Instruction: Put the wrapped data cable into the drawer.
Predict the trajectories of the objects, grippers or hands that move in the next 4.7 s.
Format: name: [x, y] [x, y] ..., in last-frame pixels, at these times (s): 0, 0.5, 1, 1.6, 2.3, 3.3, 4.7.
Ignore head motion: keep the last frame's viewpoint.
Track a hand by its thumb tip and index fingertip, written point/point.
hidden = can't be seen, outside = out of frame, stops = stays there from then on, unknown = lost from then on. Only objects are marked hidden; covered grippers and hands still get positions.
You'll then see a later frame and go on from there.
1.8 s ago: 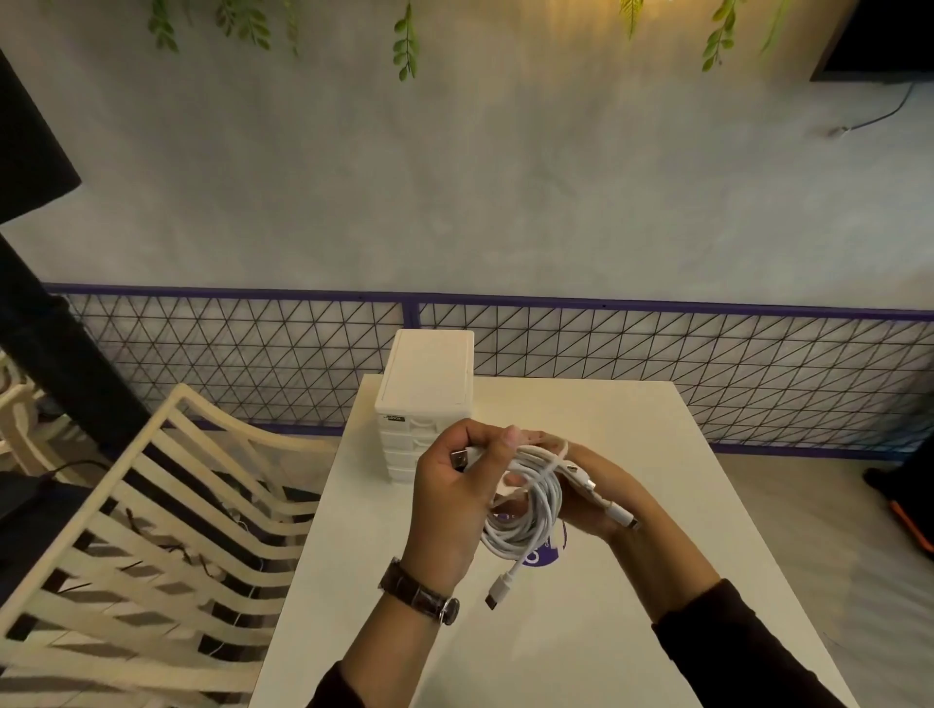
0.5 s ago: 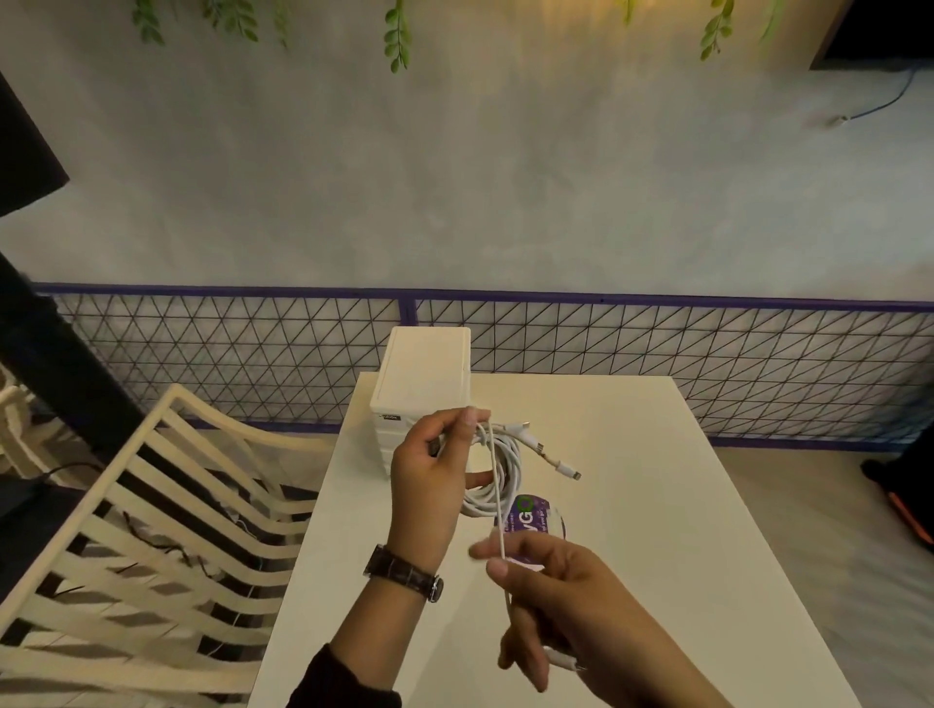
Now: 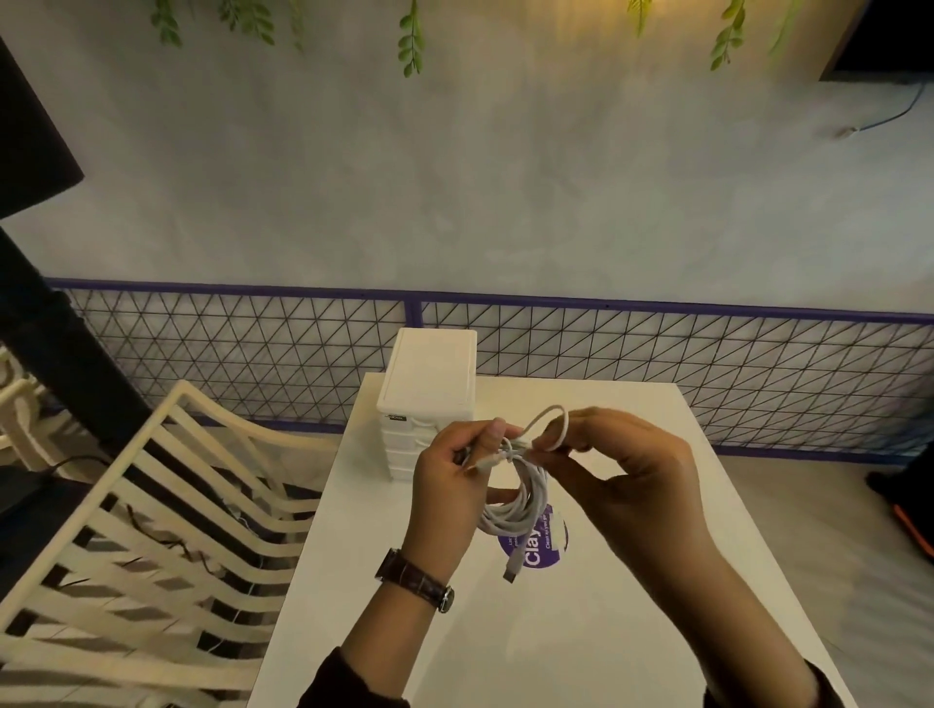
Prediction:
coiled white data cable: [514, 492] [501, 490] [512, 496] [517, 496] [523, 495] [487, 481] [515, 488]
left hand: [502, 421]/[520, 432] [491, 421]/[513, 428] [510, 426]/[528, 429] [518, 430]/[534, 429] [535, 435]/[538, 434] [460, 422]/[463, 420] [519, 443]/[505, 438]
right hand: [533, 458]/[536, 451] [526, 488]/[517, 484] [491, 469]/[540, 398] [498, 465]/[506, 426] [503, 464]/[510, 430] [549, 424]/[527, 410] [508, 478]/[520, 401]

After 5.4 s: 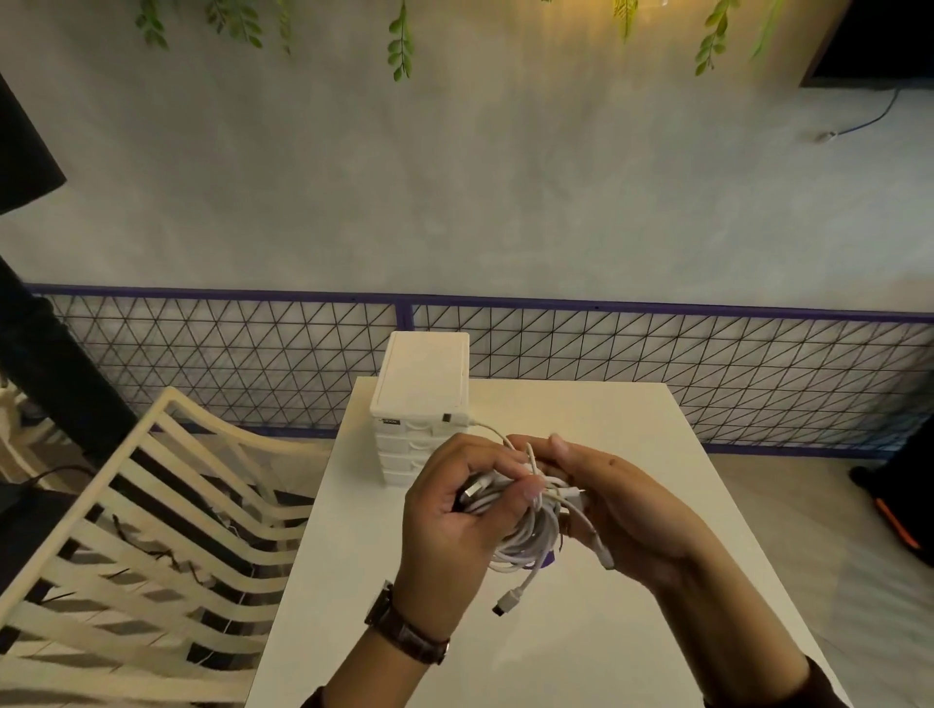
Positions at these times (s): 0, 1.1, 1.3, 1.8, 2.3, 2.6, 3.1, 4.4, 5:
coiled white data cable: [525, 521] [507, 512] [515, 522] [525, 509] [525, 510] [513, 508] [513, 523] [512, 533] [512, 544]
left hand: [537, 476]/[522, 470] [510, 441]/[502, 435] [513, 448]/[512, 447] [533, 451]/[521, 442] [553, 468]/[528, 440] [508, 452]/[505, 437] [517, 470]/[519, 460] [502, 457]/[505, 460] [485, 447]/[500, 476]
right hand: [538, 446]/[494, 449] [523, 515]/[522, 508] [505, 506]/[503, 476] [511, 498]/[514, 463] [512, 489]/[516, 446] [546, 440]/[520, 430] [524, 474]/[521, 447] [517, 495]/[510, 467] [521, 491]/[507, 495]

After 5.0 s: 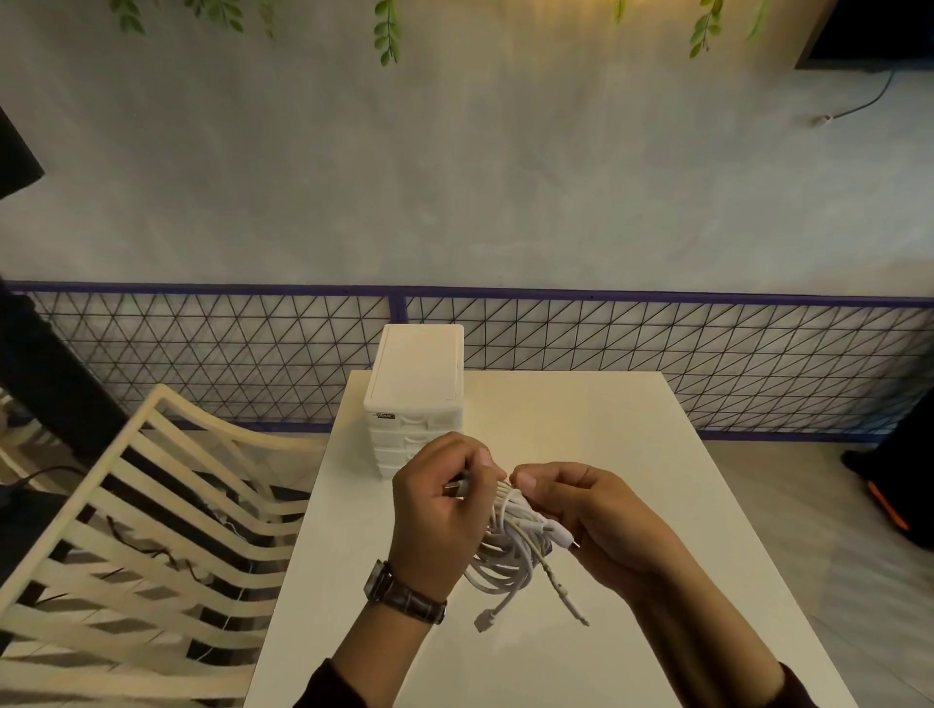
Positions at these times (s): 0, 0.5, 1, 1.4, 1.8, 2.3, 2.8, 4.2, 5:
coiled white data cable: [509, 540] [511, 541] [543, 572] [607, 611] [618, 617] [618, 609] [618, 609] hidden [494, 482]
left hand: [480, 443]/[496, 472] [473, 441]/[503, 477] [506, 503]/[530, 506] [544, 591]/[551, 595] [546, 633]/[560, 639] [468, 558]/[478, 559] [382, 402]/[386, 387] [385, 408]/[391, 392] [384, 408]/[391, 392]
right hand: [518, 487]/[503, 491] [548, 437]/[533, 443] [566, 575]/[550, 554] [627, 624]/[617, 610] [620, 626]/[634, 651] [559, 633]/[563, 658] [415, 493]/[416, 468] [557, 588]/[584, 557] [477, 493]/[490, 462]

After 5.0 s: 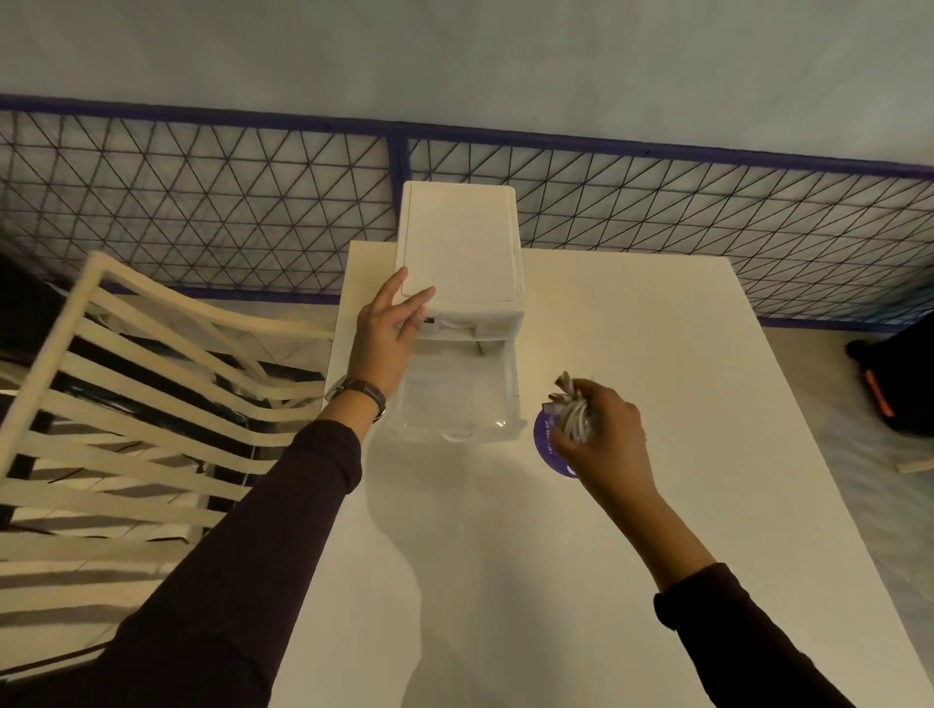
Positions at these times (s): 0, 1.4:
coiled white data cable: [572, 415] [451, 363]
right hand: [551, 429]/[566, 388] [441, 394]/[451, 364]

